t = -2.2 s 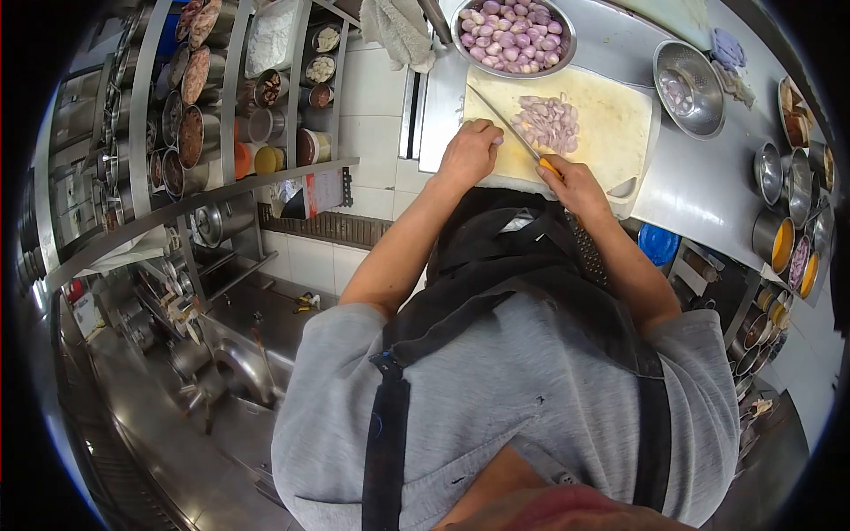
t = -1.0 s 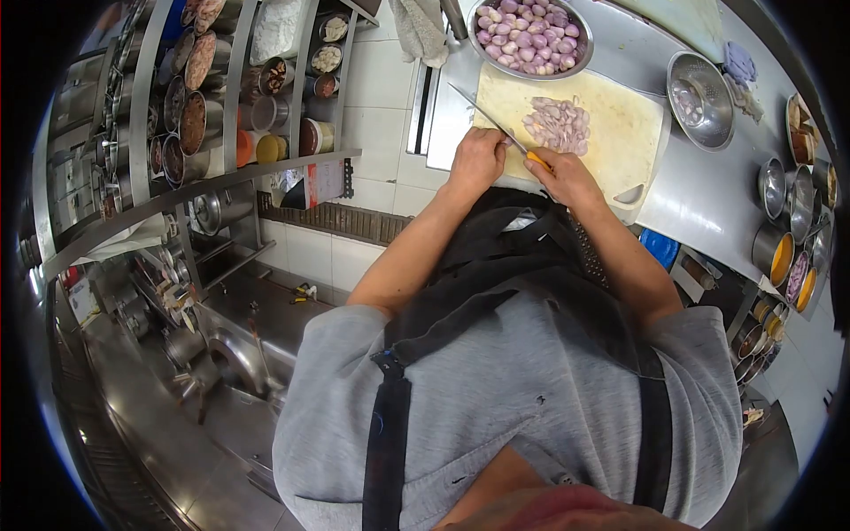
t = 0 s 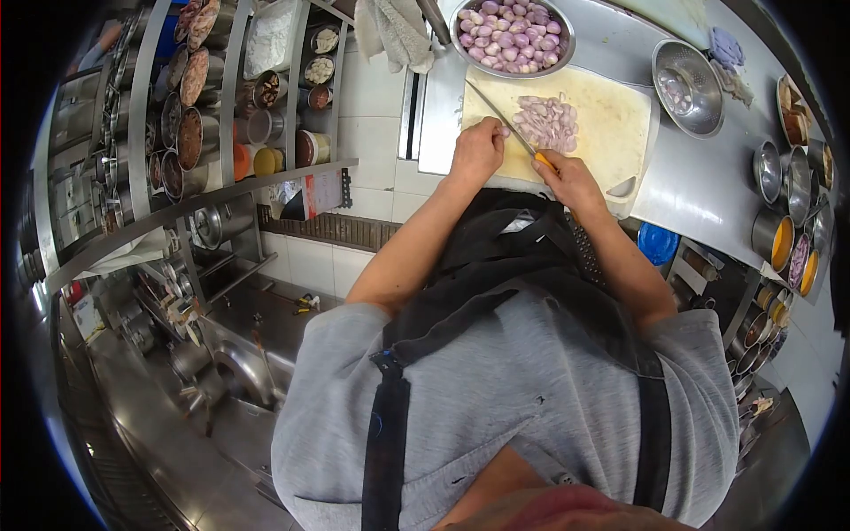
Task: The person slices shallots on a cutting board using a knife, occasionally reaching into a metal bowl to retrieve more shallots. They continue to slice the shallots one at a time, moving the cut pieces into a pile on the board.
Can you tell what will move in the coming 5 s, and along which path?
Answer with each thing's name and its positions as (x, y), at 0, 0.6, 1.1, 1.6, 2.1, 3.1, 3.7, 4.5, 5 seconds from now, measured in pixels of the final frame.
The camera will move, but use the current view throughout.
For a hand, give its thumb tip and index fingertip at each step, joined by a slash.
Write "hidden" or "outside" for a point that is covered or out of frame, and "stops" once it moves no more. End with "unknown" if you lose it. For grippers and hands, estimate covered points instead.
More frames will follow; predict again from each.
knife with orange handle: (515, 133) (507, 126) (509, 124) (506, 125) (504, 122) (502, 145) (509, 156) (565, 128) (566, 130)
pile of sliced shallots: (547, 123) (547, 123) (547, 123) (547, 123) (547, 123) (547, 123) (547, 123) (566, 114) (567, 113)
left hand: (503, 130)/(500, 124) (498, 130)/(501, 127) (497, 130)/(500, 128) (500, 131)/(502, 127) (501, 131)/(500, 130) (458, 117)/(459, 106) (511, 120)/(514, 116) (490, 9)/(492, 2) (506, 37)/(506, 23)
right hand: (536, 160)/(539, 150) (526, 151)/(528, 142) (530, 153)/(535, 141) (524, 153)/(528, 140) (523, 148)/(526, 137) (524, 169)/(526, 160) (525, 179)/(527, 165) (587, 154)/(584, 149) (587, 155)/(586, 152)

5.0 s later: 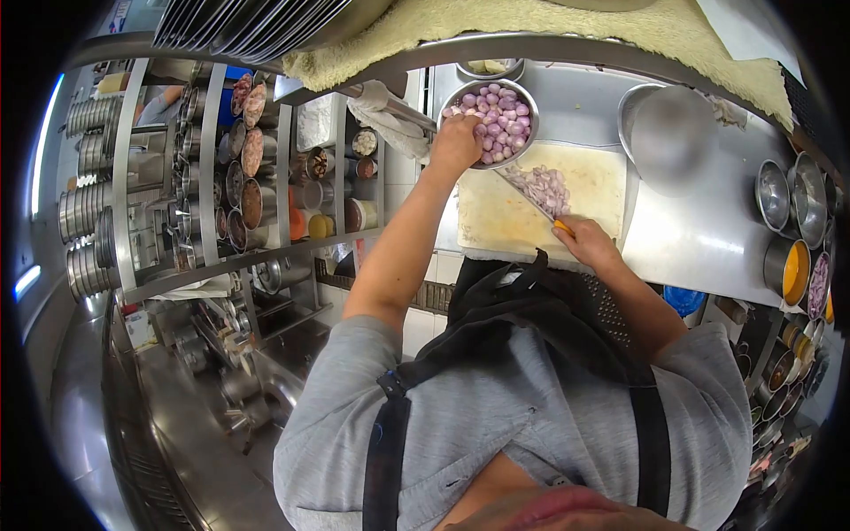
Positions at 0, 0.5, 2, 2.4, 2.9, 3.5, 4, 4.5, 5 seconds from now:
knife with orange handle: (538, 206) (530, 206) (510, 211) (493, 207) (492, 207) (485, 205) (499, 204) (491, 209) (488, 212)
left hand: (479, 130)/(479, 116) (486, 205)/(483, 198) (489, 210)/(484, 204) (486, 213)/(485, 207) (484, 213)/(483, 210) (486, 213)/(482, 208) (489, 212)/(485, 203) (483, 214)/(483, 211) (482, 215)/(483, 212)
right hand: (556, 227)/(560, 223) (548, 229)/(551, 221) (532, 230)/(537, 226) (510, 223)/(514, 215) (514, 224)/(519, 220) (505, 221)/(510, 215) (519, 222)/(524, 219) (510, 226)/(514, 216) (508, 227)/(515, 220)

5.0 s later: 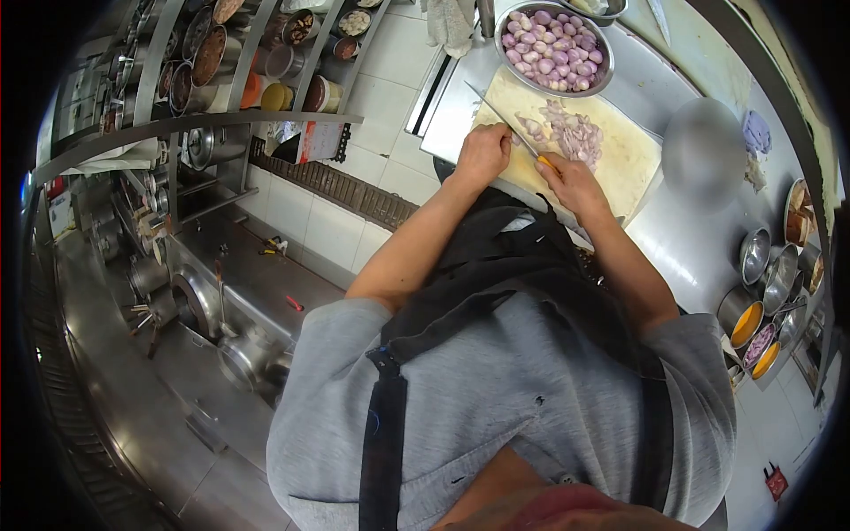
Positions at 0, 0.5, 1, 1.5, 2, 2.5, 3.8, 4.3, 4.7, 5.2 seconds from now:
knife with orange handle: (517, 135) (510, 130) (510, 130) (515, 133) (518, 131) (511, 131) (533, 147) (514, 140) (511, 139) (504, 135)
right hand: (537, 161)/(540, 156) (529, 154)/(532, 149) (531, 154)/(533, 147) (536, 157)/(536, 149) (542, 156)/(542, 158) (530, 156)/(533, 155) (552, 177)/(552, 172) (534, 165)/(537, 159) (532, 166)/(535, 162) (522, 160)/(527, 155)

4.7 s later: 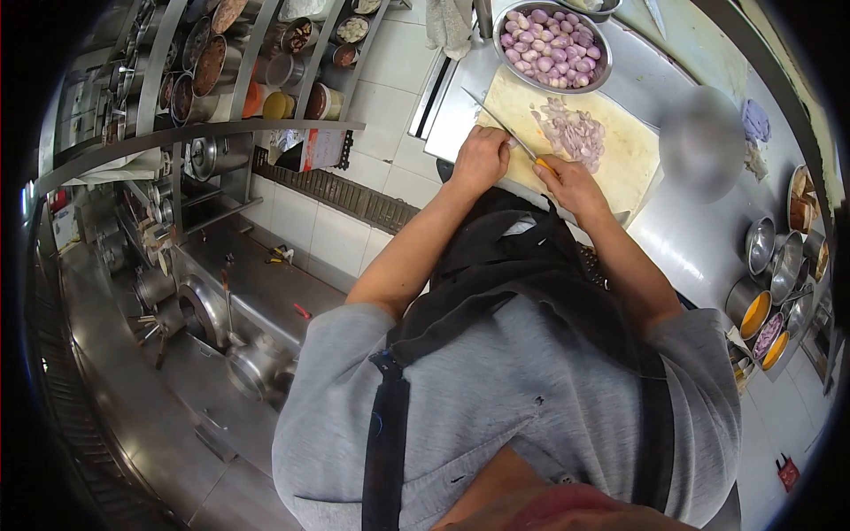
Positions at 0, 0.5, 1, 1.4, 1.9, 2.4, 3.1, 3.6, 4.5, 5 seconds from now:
knife with orange handle: (514, 138) (507, 134) (521, 134) (524, 139) (514, 131) (517, 133) (514, 132) (514, 132) (535, 147) (561, 148)
left hand: (503, 143)/(504, 139) (504, 143)/(504, 140) (506, 139)/(506, 134) (512, 140)/(513, 136) (508, 137)/(510, 132) (509, 137)/(510, 133) (508, 137)/(509, 134) (508, 137)/(509, 134) (515, 100)/(517, 90) (556, 61)/(550, 57)
right hand: (536, 164)/(539, 160) (526, 158)/(530, 153) (540, 159)/(541, 158) (541, 164)/(543, 160) (533, 155)/(535, 151) (538, 158)/(539, 154) (536, 157)/(537, 153) (537, 158)/(537, 155) (548, 166)/(549, 161) (575, 177)/(573, 171)

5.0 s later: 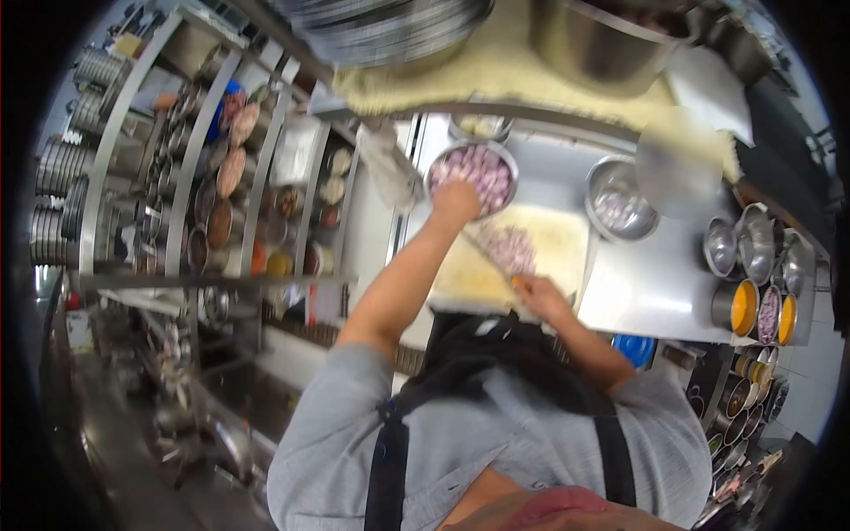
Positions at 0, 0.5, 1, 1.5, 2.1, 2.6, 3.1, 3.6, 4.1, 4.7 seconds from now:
knife with orange handle: (498, 263) (497, 269) (498, 268) (496, 268) (490, 263) (490, 262) (477, 274) (470, 275) (463, 264) (471, 268)
peeled shallot: hidden hidden hidden (452, 242) (455, 270) (456, 268) (458, 267) (456, 269) (460, 264) (465, 268)
left hand: (473, 194)/(470, 191) (473, 194)/(472, 191) (476, 198)/(472, 191) (454, 239)/(451, 231) (453, 267)/(452, 264) (454, 269)/(456, 265) (454, 269)/(452, 264) (454, 269)/(451, 263) (455, 268)/(455, 261) (460, 271)/(461, 264)
right hand: (514, 282)/(515, 278) (510, 283)/(514, 277) (510, 284)/(512, 278) (511, 283)/(514, 276) (508, 284)/(508, 281) (509, 282)/(513, 276) (498, 292)/(502, 288) (487, 290)/(493, 289) (480, 279)/(485, 275) (487, 283)/(492, 279)

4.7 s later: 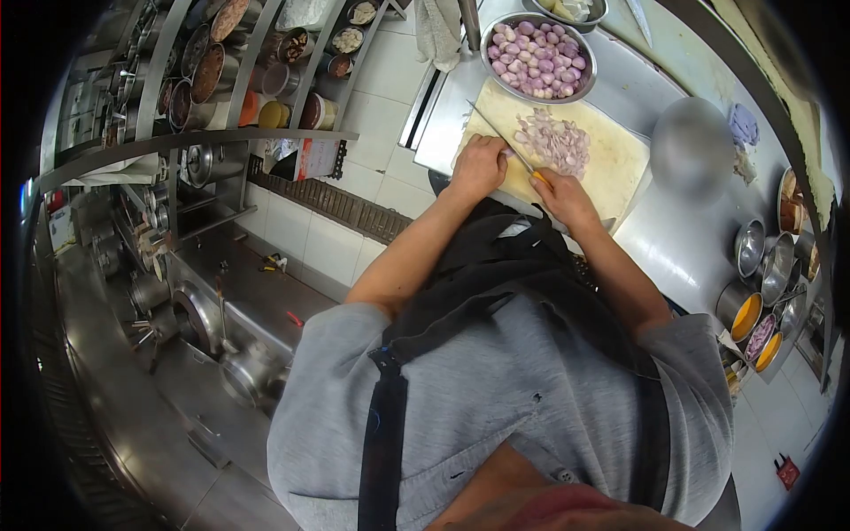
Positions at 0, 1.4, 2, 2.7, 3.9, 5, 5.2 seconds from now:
knife with orange handle: (515, 153) (513, 151) (511, 146) (514, 152) (501, 144) stops
right hand: (531, 177)/(535, 173) (529, 174)/(531, 172) (528, 170)/(531, 169) (530, 173)/(532, 168) (516, 165)/(520, 163) stops

